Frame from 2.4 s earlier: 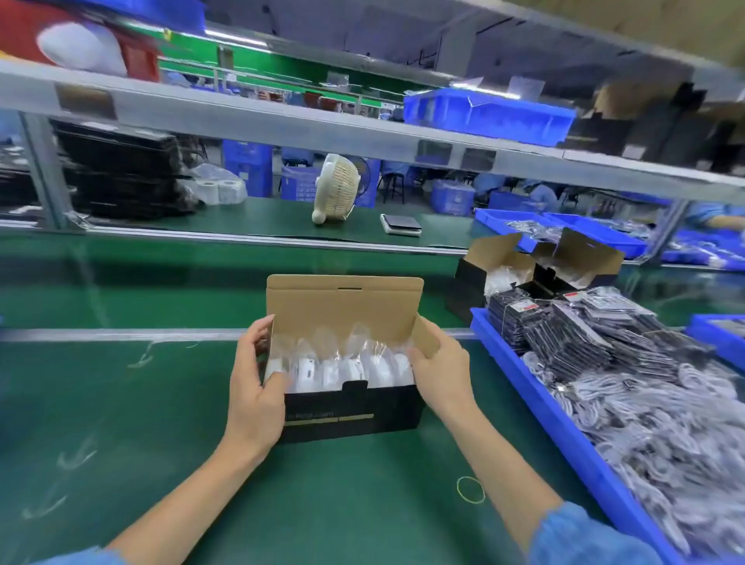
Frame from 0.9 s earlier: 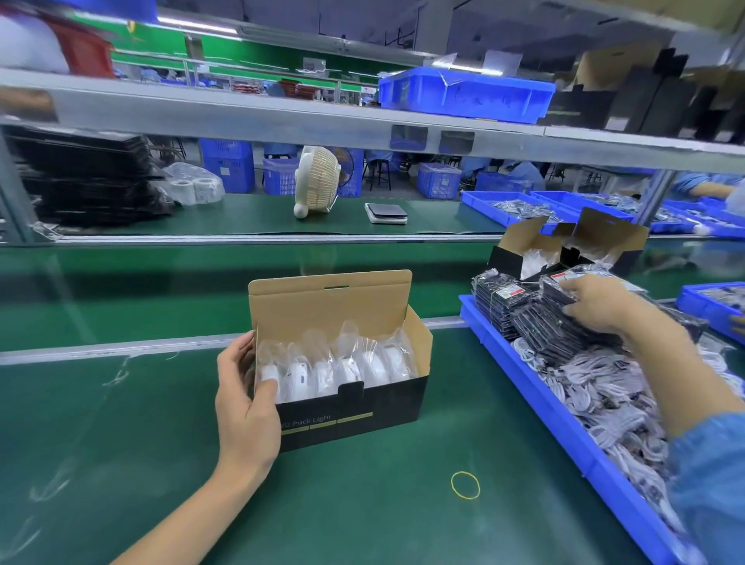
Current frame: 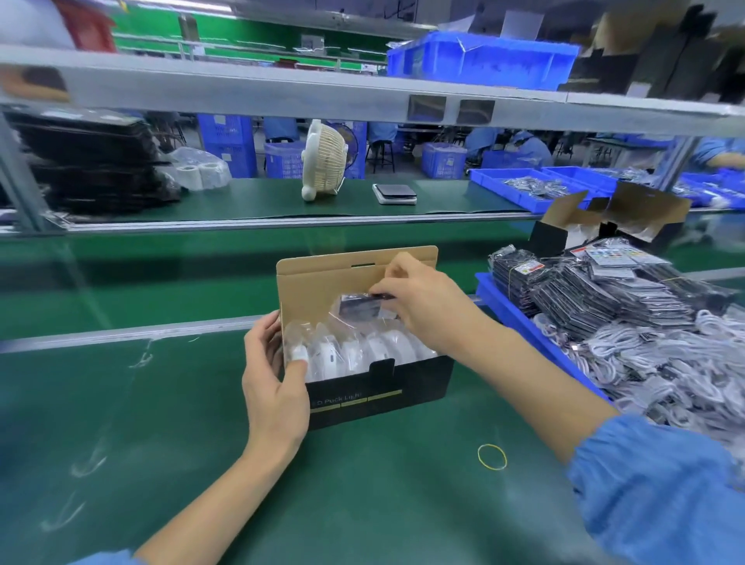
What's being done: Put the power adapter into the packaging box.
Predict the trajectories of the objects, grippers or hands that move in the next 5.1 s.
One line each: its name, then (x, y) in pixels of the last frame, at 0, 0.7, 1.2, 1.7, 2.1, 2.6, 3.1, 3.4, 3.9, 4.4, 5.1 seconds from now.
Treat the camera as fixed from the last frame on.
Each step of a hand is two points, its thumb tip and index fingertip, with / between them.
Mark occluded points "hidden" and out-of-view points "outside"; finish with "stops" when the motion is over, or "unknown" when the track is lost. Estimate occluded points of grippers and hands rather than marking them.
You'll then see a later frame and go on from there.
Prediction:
flat black item in clear bag: (363, 308) (387, 325) hidden hidden hidden hidden hidden hidden hidden hidden hidden
coiled white USB cable: hidden hidden hidden hidden hidden hidden hidden (600, 341) (586, 351) (335, 322) (307, 335)
left hand: (300, 356)/(284, 312) (299, 360)/(283, 311) (285, 347)/(279, 323) (292, 369)/(280, 329) (298, 363)/(285, 329) (300, 358)/(287, 329) (301, 346)/(286, 326) (301, 349)/(287, 326) (301, 348)/(287, 326) (285, 342)/(293, 333) (296, 361)/(291, 322)
right hand: (397, 301)/(371, 288) (429, 318)/(405, 318) (403, 319)/(386, 323) (568, 319)/(562, 320) (609, 339)/(607, 341) (579, 357)/(588, 337) (585, 356)/(596, 342) (594, 348)/(598, 328) (597, 356)/(601, 359) (321, 323)/(348, 328) (298, 345)/(312, 325)

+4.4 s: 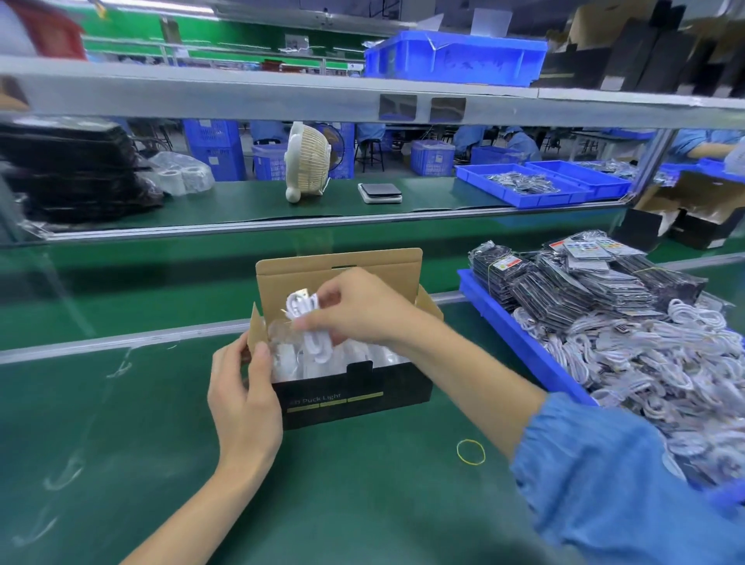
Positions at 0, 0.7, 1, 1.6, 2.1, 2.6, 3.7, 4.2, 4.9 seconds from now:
black cardboard puck light box: (345, 352) (354, 346) (357, 347) (361, 344) (365, 342) (361, 343) (368, 343) stops
coiled white USB cable: (309, 324) (283, 338) (285, 341) (291, 347) (288, 346) (290, 350) (294, 349) stops
left hand: (259, 346)/(269, 336) (273, 364)/(267, 325) (272, 367)/(273, 321) (277, 365)/(275, 324) (278, 362)/(275, 325) (281, 358)/(279, 324) (287, 362)/(282, 325) (288, 364)/(284, 327) (300, 346)/(292, 324)
right hand: (294, 325)/(323, 329) (274, 348)/(288, 327) (293, 343)/(302, 338) (282, 347)/(299, 349) (283, 359)/(295, 351) (287, 338)/(286, 333) (296, 343)/(302, 338) (297, 346)/(306, 340) (489, 289)/(494, 256)

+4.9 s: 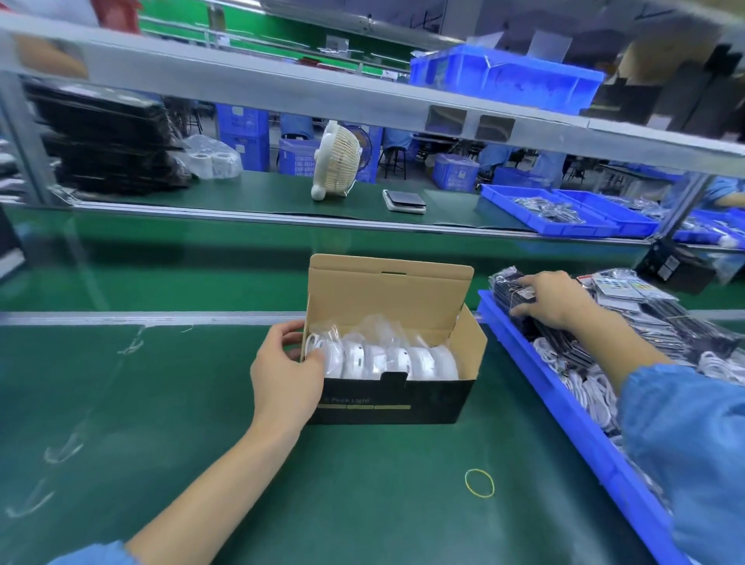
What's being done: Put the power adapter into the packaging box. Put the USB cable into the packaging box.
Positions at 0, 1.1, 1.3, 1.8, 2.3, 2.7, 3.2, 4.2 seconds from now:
black cardboard puck light box: (389, 355) (386, 358) (386, 359) (385, 364) (385, 363) (385, 363) (386, 364) (342, 348)
flat black item in clear bag: (512, 290) (608, 291) (468, 294) (350, 337) (348, 329) (334, 341) hidden hidden
left hand: (316, 348)/(312, 325) (312, 345)/(314, 314) (305, 344)/(312, 318) (310, 352)/(310, 320) (306, 356)/(307, 323) (304, 359)/(306, 321) (307, 357)/(309, 324) (265, 337)/(265, 296)
right hand: (511, 314)/(519, 281) (637, 298)/(619, 271) (494, 302)/(466, 274) (370, 328)/(364, 324) (372, 318)/(353, 315) (378, 332)/(356, 334) (376, 349)/(357, 355) (401, 358)/(402, 351)

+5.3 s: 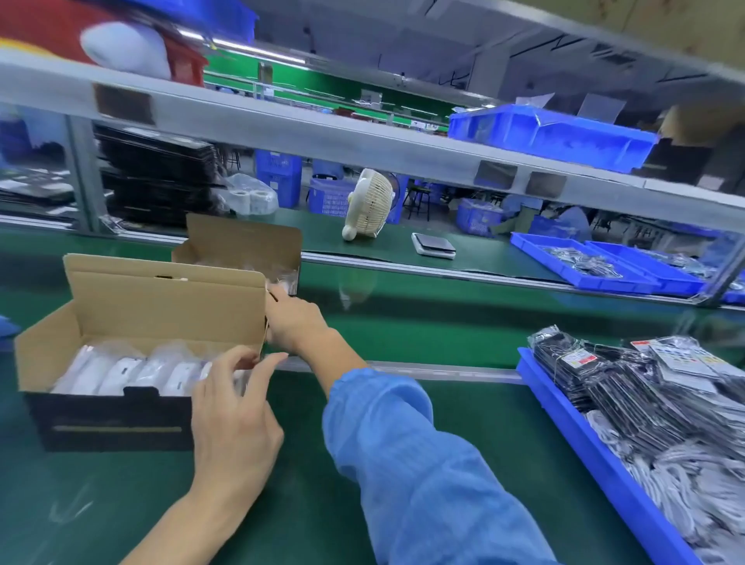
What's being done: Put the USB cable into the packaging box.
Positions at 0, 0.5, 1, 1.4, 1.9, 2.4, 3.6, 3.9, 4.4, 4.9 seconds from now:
black cardboard puck light box: (151, 367) (180, 368) (187, 370) (285, 413) (331, 443) (405, 505) (408, 493) (421, 503) (427, 502) (427, 495)
black cardboard puck light box: (239, 256) (284, 278) (462, 369) (511, 369) stops
left hand: (242, 402)/(269, 358) (268, 423)/(296, 390) (277, 427)/(306, 397) (375, 474)/(401, 451) (231, 379)/(229, 366) (295, 472)/(287, 411) (320, 461)/(320, 392) (317, 477)/(317, 406) (317, 482)/(317, 409) (319, 476)/(320, 406)
right hand: (272, 328)/(263, 295) (315, 318)/(315, 306) (502, 404)/(515, 400) (388, 421)/(404, 380) (436, 427)/(411, 421) (547, 534)/(537, 469) (390, 495)/(375, 473) (396, 517)/(376, 477) (380, 487)/(369, 474) (412, 480)/(390, 481)

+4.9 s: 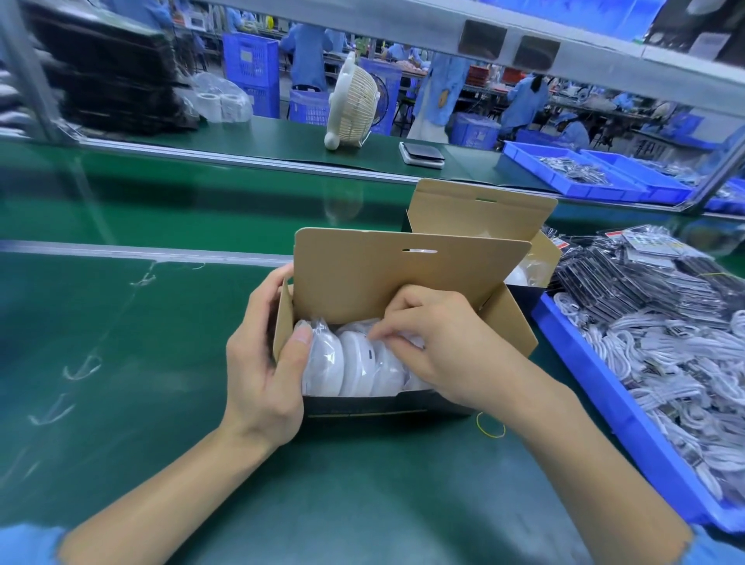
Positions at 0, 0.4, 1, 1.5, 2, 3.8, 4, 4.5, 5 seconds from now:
black cardboard puck light box: (398, 341) (392, 342) (391, 343) (388, 342) (385, 344) (538, 398) (547, 396) (469, 368) (436, 349)
left hand: (300, 323)/(298, 269) (300, 321)/(300, 270) (297, 319)/(296, 270) (298, 319)/(297, 269) (298, 318)/(297, 269) (471, 373)/(472, 323) (486, 388)/(495, 337) (381, 350)/(371, 286) (358, 332)/(344, 281)
right hand: (387, 334)/(367, 336) (377, 344)/(365, 350) (353, 360)/(362, 343) (360, 340)/(364, 348) (370, 333)/(355, 335) (649, 414)/(621, 363) (649, 409)/(617, 352) (607, 361)/(588, 331) (538, 332)/(538, 283)

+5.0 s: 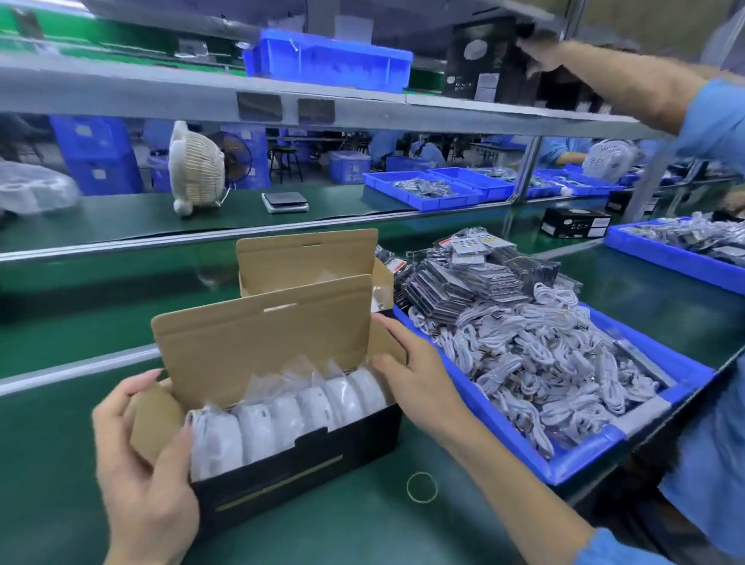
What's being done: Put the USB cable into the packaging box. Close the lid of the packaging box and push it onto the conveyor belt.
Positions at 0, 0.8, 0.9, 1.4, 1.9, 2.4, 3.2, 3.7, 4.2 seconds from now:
black cardboard puck light box: (277, 414) (239, 403) (241, 410) (245, 446) (255, 457) (251, 463) (127, 447) outside (36, 289)
black cardboard puck light box: (312, 270) (312, 270) (312, 270) (312, 270) (312, 270) (312, 270) (324, 307) (294, 360) (268, 351)
left hand: (194, 423)/(157, 376) (201, 435)/(219, 392) (194, 446)/(164, 355) (190, 462)/(185, 441) (214, 477)/(236, 438) (221, 486)/(240, 448) (122, 506)/(90, 466) outside (119, 352)/(100, 326)
right hand: (373, 361)/(355, 317) (333, 384)/(320, 363) (351, 382)/(347, 347) (347, 406)/(354, 387) (345, 444)/(323, 415) (279, 463)/(288, 450) (304, 335)/(310, 332) (285, 404)/(285, 404) (255, 399)/(256, 400)

